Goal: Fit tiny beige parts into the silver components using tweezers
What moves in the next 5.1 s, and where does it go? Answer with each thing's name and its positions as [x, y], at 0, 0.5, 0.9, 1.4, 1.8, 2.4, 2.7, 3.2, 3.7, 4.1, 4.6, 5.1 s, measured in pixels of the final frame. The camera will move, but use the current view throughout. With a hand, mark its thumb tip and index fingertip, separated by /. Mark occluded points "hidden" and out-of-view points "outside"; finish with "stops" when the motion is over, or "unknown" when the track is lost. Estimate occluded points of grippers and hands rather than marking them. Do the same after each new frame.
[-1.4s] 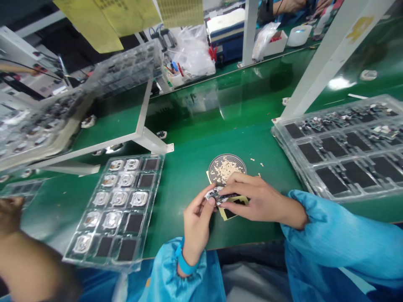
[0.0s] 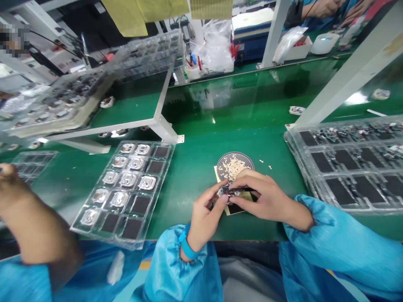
black tweezers: [242, 190] [242, 197] [243, 194] [244, 189] [245, 185] [245, 180] [245, 179] [242, 192] [253, 173] [252, 171] [263, 163] [253, 182]
silver square component: [227, 191] [229, 191] [229, 192] [229, 191] [229, 191] [233, 186] [233, 185] [225, 186] [229, 161] [204, 119] stops
silver square component: [297, 110] [297, 110] [297, 110] [297, 110] [297, 110] [297, 110] [297, 110] [297, 110] [297, 110] [297, 110] [261, 110] [224, 202]
left hand: [226, 195]/[227, 182] [231, 202]/[227, 181] [233, 202]/[228, 180] [230, 199]/[228, 181] [227, 201]/[227, 182] [229, 195]/[229, 180] [229, 192]/[231, 182] [222, 195]/[225, 180] [226, 165]/[230, 154] [248, 116]/[238, 107] [265, 119]/[255, 110] [235, 213]/[227, 189]
right hand: [234, 199]/[231, 189] [244, 197]/[235, 194] [244, 198]/[234, 195] [243, 198]/[232, 195] [233, 197]/[231, 180] [227, 193]/[231, 189] [227, 190]/[232, 189] [232, 193]/[227, 190] [240, 176]/[240, 174] [246, 171]/[242, 170] [255, 164]/[254, 171] [244, 192]/[244, 187]

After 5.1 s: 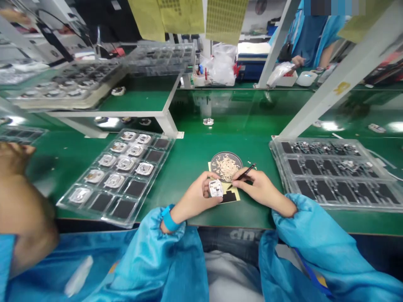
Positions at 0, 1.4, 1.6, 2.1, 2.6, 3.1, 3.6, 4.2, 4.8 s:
black tweezers: [241, 176] [243, 182] [246, 181] [246, 178] [242, 182] [241, 186] [292, 171] [315, 135] [241, 183]
left hand: [223, 199]/[219, 180] [220, 190]/[224, 184] [220, 187]/[224, 182] [221, 188]/[224, 181] [223, 191]/[224, 182] [222, 191]/[223, 183] [220, 191]/[215, 180] [219, 183]/[218, 186] [218, 192]/[219, 177]
right hand: [232, 183]/[233, 180] [232, 189]/[231, 186] [234, 188]/[234, 184] [234, 188]/[236, 185] [229, 189]/[227, 185] [227, 191]/[226, 189] [286, 168]/[271, 171] [308, 145]/[314, 142] [226, 192]/[227, 190]

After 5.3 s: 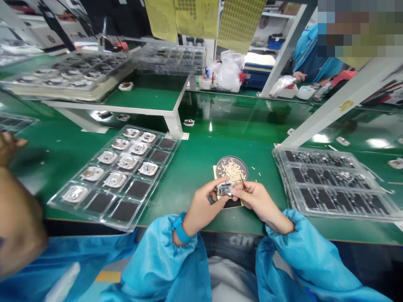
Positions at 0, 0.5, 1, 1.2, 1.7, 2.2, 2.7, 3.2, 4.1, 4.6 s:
black tweezers: [244, 184] [242, 183] [242, 182] [243, 182] [239, 181] [237, 180] [245, 179] [242, 177] [238, 182] [247, 165]
silver square component: [225, 188] [225, 189] [224, 188] [223, 188] [225, 188] [228, 187] [234, 185] [229, 186] [225, 182] [222, 127]
left hand: [227, 197]/[227, 178] [228, 196]/[227, 179] [227, 194]/[226, 178] [226, 194]/[224, 179] [228, 196]/[226, 179] [231, 192]/[232, 180] [231, 189]/[234, 181] [231, 187]/[233, 179] [224, 184]/[230, 174] [222, 128]/[220, 123]
right hand: [231, 190]/[233, 197] [231, 189]/[235, 197] [230, 188]/[233, 194] [228, 188]/[233, 191] [229, 190]/[230, 182] [229, 188]/[228, 181] [230, 185]/[234, 186] [226, 184]/[232, 183] [234, 183]/[229, 180] [243, 165]/[241, 168]

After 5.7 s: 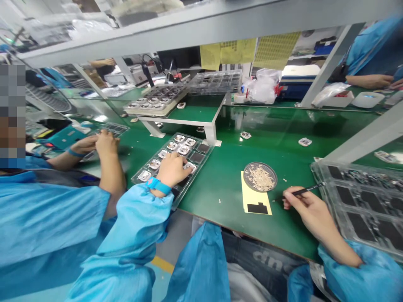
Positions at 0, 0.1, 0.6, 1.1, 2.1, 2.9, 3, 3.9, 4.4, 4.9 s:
black tweezers: [301, 191] [295, 192] [282, 189] [283, 189] [289, 198] [289, 197] [288, 195] [277, 192] outside [367, 162]
silver square component: [189, 167] [189, 166] [235, 191] [251, 193] [252, 194] [252, 194] [252, 194] [255, 195] [258, 198] [254, 194]
left hand: [190, 167]/[185, 163] [190, 168]/[186, 162] [237, 191]/[241, 184] [253, 193]/[255, 190] [256, 195]/[252, 190] [253, 197]/[254, 190] [253, 196]/[254, 189] [258, 195]/[258, 189] [260, 195]/[258, 191] [257, 194]/[251, 187]
right hand: [286, 193]/[284, 194] [279, 198]/[280, 195] [269, 194]/[269, 192] [269, 195]/[270, 194] [268, 199]/[268, 193] [267, 200]/[268, 195] [266, 199]/[267, 194] [264, 192]/[264, 191] [392, 179]/[362, 181] [358, 174]/[368, 172]

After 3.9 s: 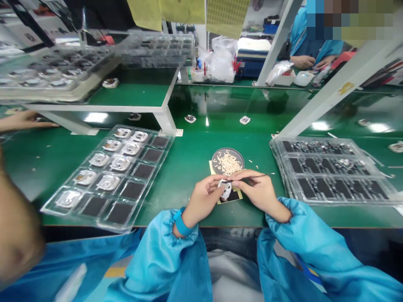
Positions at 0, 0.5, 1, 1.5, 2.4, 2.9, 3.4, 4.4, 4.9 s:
black tweezers: [246, 180] [349, 156] [309, 135] [269, 194] [245, 182] stops
small dark circuit board: hidden hidden hidden [253, 192] [228, 186] [229, 184] [227, 184] [227, 186] [230, 186]
right hand: [233, 183]/[233, 181] [335, 151]/[312, 155] [303, 146]/[309, 143] [252, 197]/[252, 194] [232, 185]/[234, 190] [234, 181]/[237, 191] [232, 184]/[237, 175] [230, 185]/[233, 177] [229, 185]/[231, 184]

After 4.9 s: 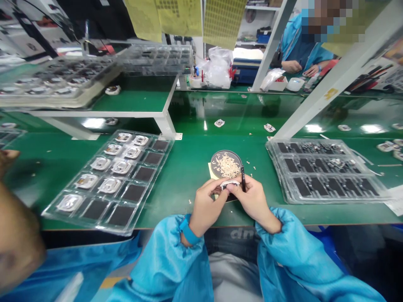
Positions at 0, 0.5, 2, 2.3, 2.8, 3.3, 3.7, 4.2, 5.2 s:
black tweezers: [243, 179] [241, 180] [247, 155] [249, 169] [248, 172] [248, 179] [245, 182] [250, 182] [292, 175]
silver square component: [229, 185] [225, 185] hidden [193, 125] stops
silver square component: [219, 122] [219, 122] [211, 122] [218, 139] [222, 194] [222, 193] [221, 193] [221, 193] [224, 187]
left hand: [228, 189]/[230, 179] [226, 188]/[228, 179] [215, 125]/[211, 123] [221, 144]/[215, 136] [223, 190]/[225, 186] [223, 192]/[227, 189] [222, 192]/[227, 188] [221, 193]/[228, 187] [221, 188]/[222, 179]
right hand: [227, 185]/[229, 185] [231, 183]/[227, 182] [240, 156]/[239, 160] [243, 170]/[242, 172] [240, 178]/[239, 177] [241, 183]/[240, 182] [237, 186]/[236, 185] [238, 191]/[238, 188] [297, 169]/[286, 175]

